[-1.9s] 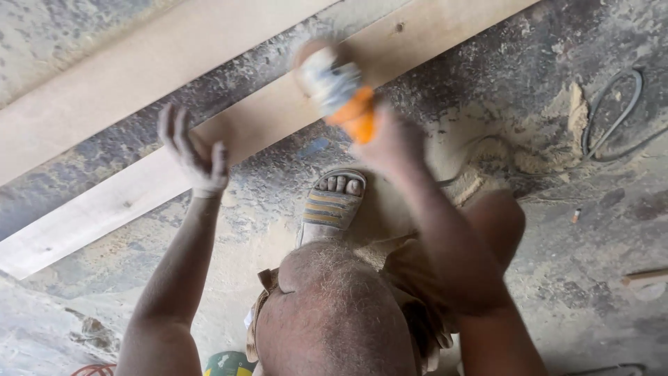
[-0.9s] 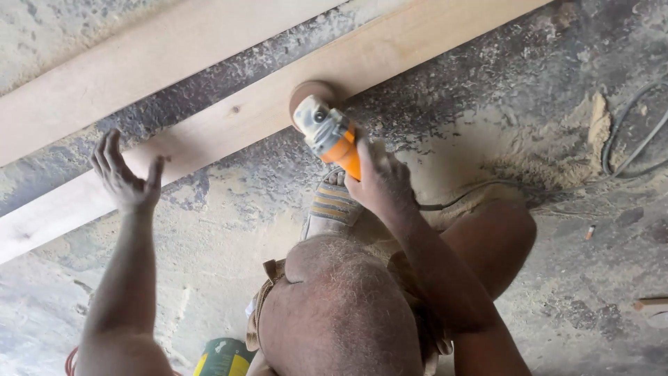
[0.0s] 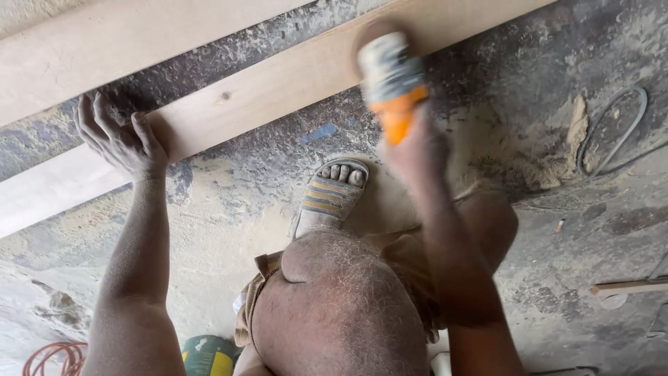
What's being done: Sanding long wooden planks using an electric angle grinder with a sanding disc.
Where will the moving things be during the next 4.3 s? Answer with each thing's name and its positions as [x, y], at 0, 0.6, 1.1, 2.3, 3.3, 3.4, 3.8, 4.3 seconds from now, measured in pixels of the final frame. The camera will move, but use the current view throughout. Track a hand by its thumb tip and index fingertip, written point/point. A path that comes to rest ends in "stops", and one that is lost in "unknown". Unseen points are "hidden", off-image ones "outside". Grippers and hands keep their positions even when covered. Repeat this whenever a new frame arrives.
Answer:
orange and grey angle grinder: [398, 101] [433, 92] [553, 46] [529, 43] [434, 138] [454, 141] [458, 141] [336, 145]
long wooden plank with knots: [198, 120] [208, 116] [210, 115] [208, 115] [203, 117] [203, 118] [164, 136] [113, 171]
left hand: [132, 114]/[97, 94] [131, 113]/[104, 96] [129, 112]/[97, 93] [131, 110]/[108, 95] [125, 115]/[95, 100] [132, 112]/[99, 91] [290, 119]/[267, 52] [184, 166]/[147, 122]
right hand: [390, 133]/[411, 114] [429, 121]/[452, 94] [515, 71]/[575, 34] [501, 77]/[537, 39] [422, 171]/[408, 149] [446, 172]/[428, 151] [439, 154]/[441, 127] [350, 162]/[348, 109]

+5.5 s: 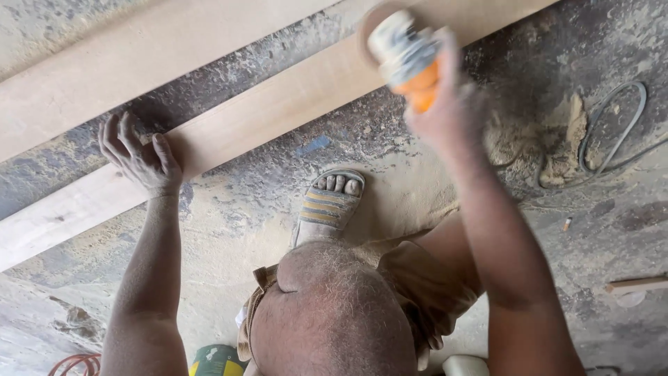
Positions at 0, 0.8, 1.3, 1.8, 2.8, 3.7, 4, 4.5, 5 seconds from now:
orange and grey angle grinder: [415, 78] [281, 149] [488, 68] [262, 149] [484, 51] [559, 58] [551, 39] [551, 121] [384, 148]
long wooden plank with knots: [188, 148] [189, 150] [176, 160] [164, 157] [209, 138] [192, 151] [195, 150] [195, 152] [183, 165]
left hand: [154, 135]/[127, 113] [155, 135]/[126, 114] [332, 147]/[296, 102] [126, 204]/[81, 197] [311, 121]/[275, 65] [219, 170]/[174, 134] [224, 169]/[194, 136] [228, 172]/[193, 137] [203, 141]/[174, 118]
right hand: [419, 95]/[435, 37] [297, 168]/[286, 117] [472, 72]/[484, 75] [274, 175]/[281, 135] [459, 86]/[530, 13] [527, 83]/[609, 25] [520, 68]/[569, 35] [529, 144]/[597, 92] [392, 166]/[395, 109]

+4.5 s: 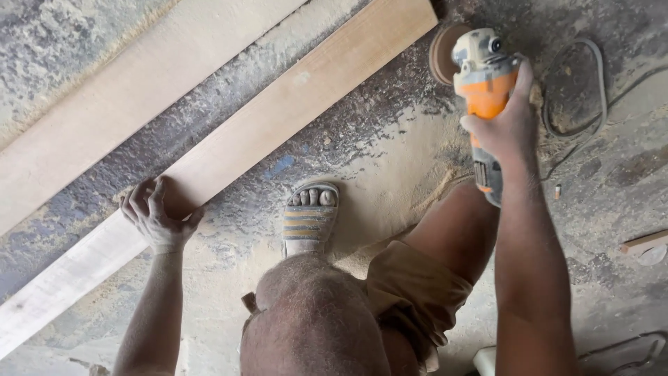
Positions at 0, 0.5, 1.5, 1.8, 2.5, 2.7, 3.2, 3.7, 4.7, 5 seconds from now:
orange and grey angle grinder: [487, 94] [337, 153] [378, 120] [451, 56] [367, 94] [426, 65] [314, 133] [390, 106] [360, 131] [398, 93]
long wooden plank with knots: [172, 193] [163, 208] [171, 201] [165, 204] [165, 205] [163, 206] stops
left hand: [202, 206]/[163, 180] [171, 182]/[142, 166] [169, 179]/[144, 165] [165, 179]/[140, 165] [165, 180]/[138, 166] [163, 178]/[139, 167] [167, 182]/[137, 169] [163, 180]/[137, 168] [162, 185]/[134, 173] [159, 183]/[133, 172]
right hand: [473, 120]/[522, 57] [351, 168]/[336, 115] [385, 137]/[386, 86] [439, 83]/[491, 13] [376, 120]/[378, 53] [415, 95]/[454, 24] [324, 156]/[327, 95] [395, 123]/[402, 67] [366, 154]/[372, 94] [392, 121]/[424, 62]

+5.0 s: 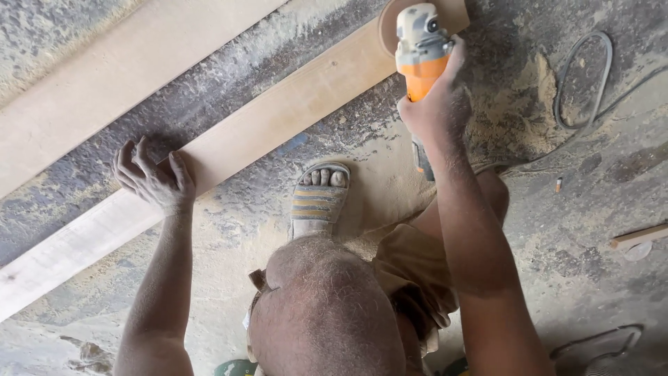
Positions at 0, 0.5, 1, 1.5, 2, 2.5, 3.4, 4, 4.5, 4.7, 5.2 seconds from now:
orange and grey angle grinder: [424, 71] [368, 131] [501, 64] [276, 144] [407, 73] [378, 80] [429, 84] [347, 122] [546, 43] [537, 106] [502, 143]
long wooden plank with knots: [169, 183] [167, 182] [171, 180] [166, 189] [168, 183] [166, 189] [173, 187] [169, 185] [156, 195] [162, 196] [93, 50]
left hand: [171, 152]/[144, 140] [173, 153]/[144, 140] [173, 149]/[148, 134] [165, 159]/[140, 143] [160, 155]/[140, 139] [150, 162]/[130, 144] [156, 159]/[134, 144] [164, 160]/[140, 143] [137, 247]/[84, 197] [127, 247]/[90, 207] [122, 69]/outside
right hand: [414, 100]/[454, 39] [382, 142]/[377, 94] [483, 84]/[544, 28] [300, 164]/[278, 118] [408, 93]/[427, 32] [381, 105]/[398, 38] [415, 107]/[459, 52] [358, 139]/[357, 78] [512, 62]/[595, 21] [502, 111]/[571, 92] [475, 150]/[528, 117]

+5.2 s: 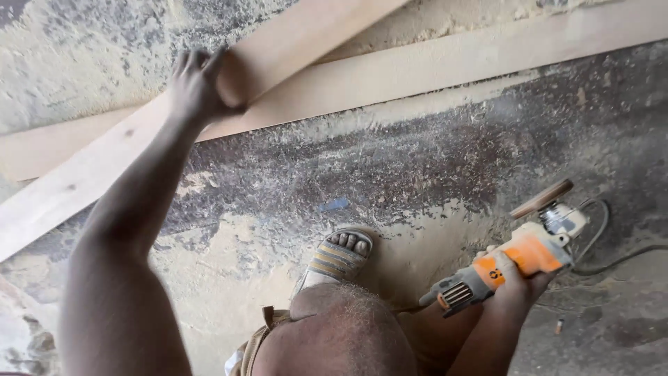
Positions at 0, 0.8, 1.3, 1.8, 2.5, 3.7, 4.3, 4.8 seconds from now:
orange and grey angle grinder: [522, 256] [483, 246] [479, 234] [482, 250] [499, 262] [443, 245] [336, 187] [398, 175]
long wooden plank with knots: [214, 89] [141, 144] hidden hidden outside hidden hidden hidden
long pale wooden plank: [386, 75] [386, 75] [386, 75] [335, 86] [362, 111] [480, 101] [438, 110] [427, 110]
left hand: [242, 109]/[225, 47] [115, 216]/[68, 160] [287, 51]/[267, 12] [146, 158]/[122, 100] [131, 168]/[121, 159] [323, 154]/[314, 139] [323, 148]/[319, 147] [321, 149]/[314, 145]
right hand: [498, 254]/[546, 241] [469, 245]/[506, 228] [471, 243]/[460, 230] [483, 264]/[466, 246] [498, 276]/[480, 251] [433, 245]/[451, 224] [334, 204]/[346, 157] [382, 192]/[406, 145]

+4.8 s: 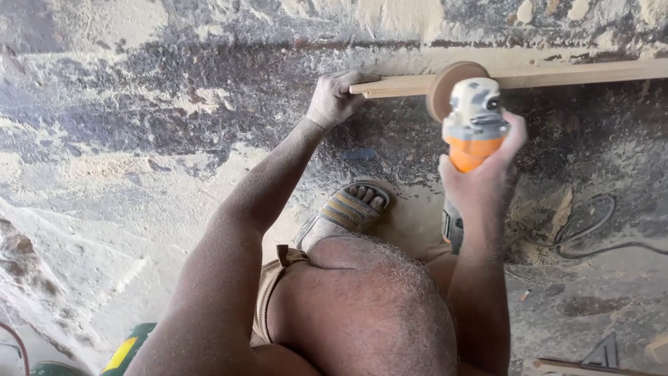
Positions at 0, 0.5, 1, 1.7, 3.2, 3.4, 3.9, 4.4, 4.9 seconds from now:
orange and grey angle grinder: [475, 146] [448, 155] [477, 142] outside [457, 144] [379, 153] [657, 142] [439, 158] [572, 146]
long pale wooden plank: [538, 76] [544, 76] [545, 77] [510, 77] [489, 84] [455, 85] [446, 88] [339, 95] [342, 94]
left hand: [374, 92]/[367, 86] [372, 89]/[377, 84] [376, 89]/[376, 79] [374, 92]/[373, 79] [296, 111]/[300, 98] [294, 113]/[299, 95] [300, 100]/[301, 97] [123, 125]/[123, 110] [109, 122]/[114, 110]
right hand: [446, 160]/[499, 114] [442, 172]/[474, 125] [469, 159]/[508, 115] [631, 152]/outside [447, 159]/[499, 111] [386, 169]/[403, 116] [619, 148]/outside [443, 170]/[481, 120] [554, 158]/[616, 116]

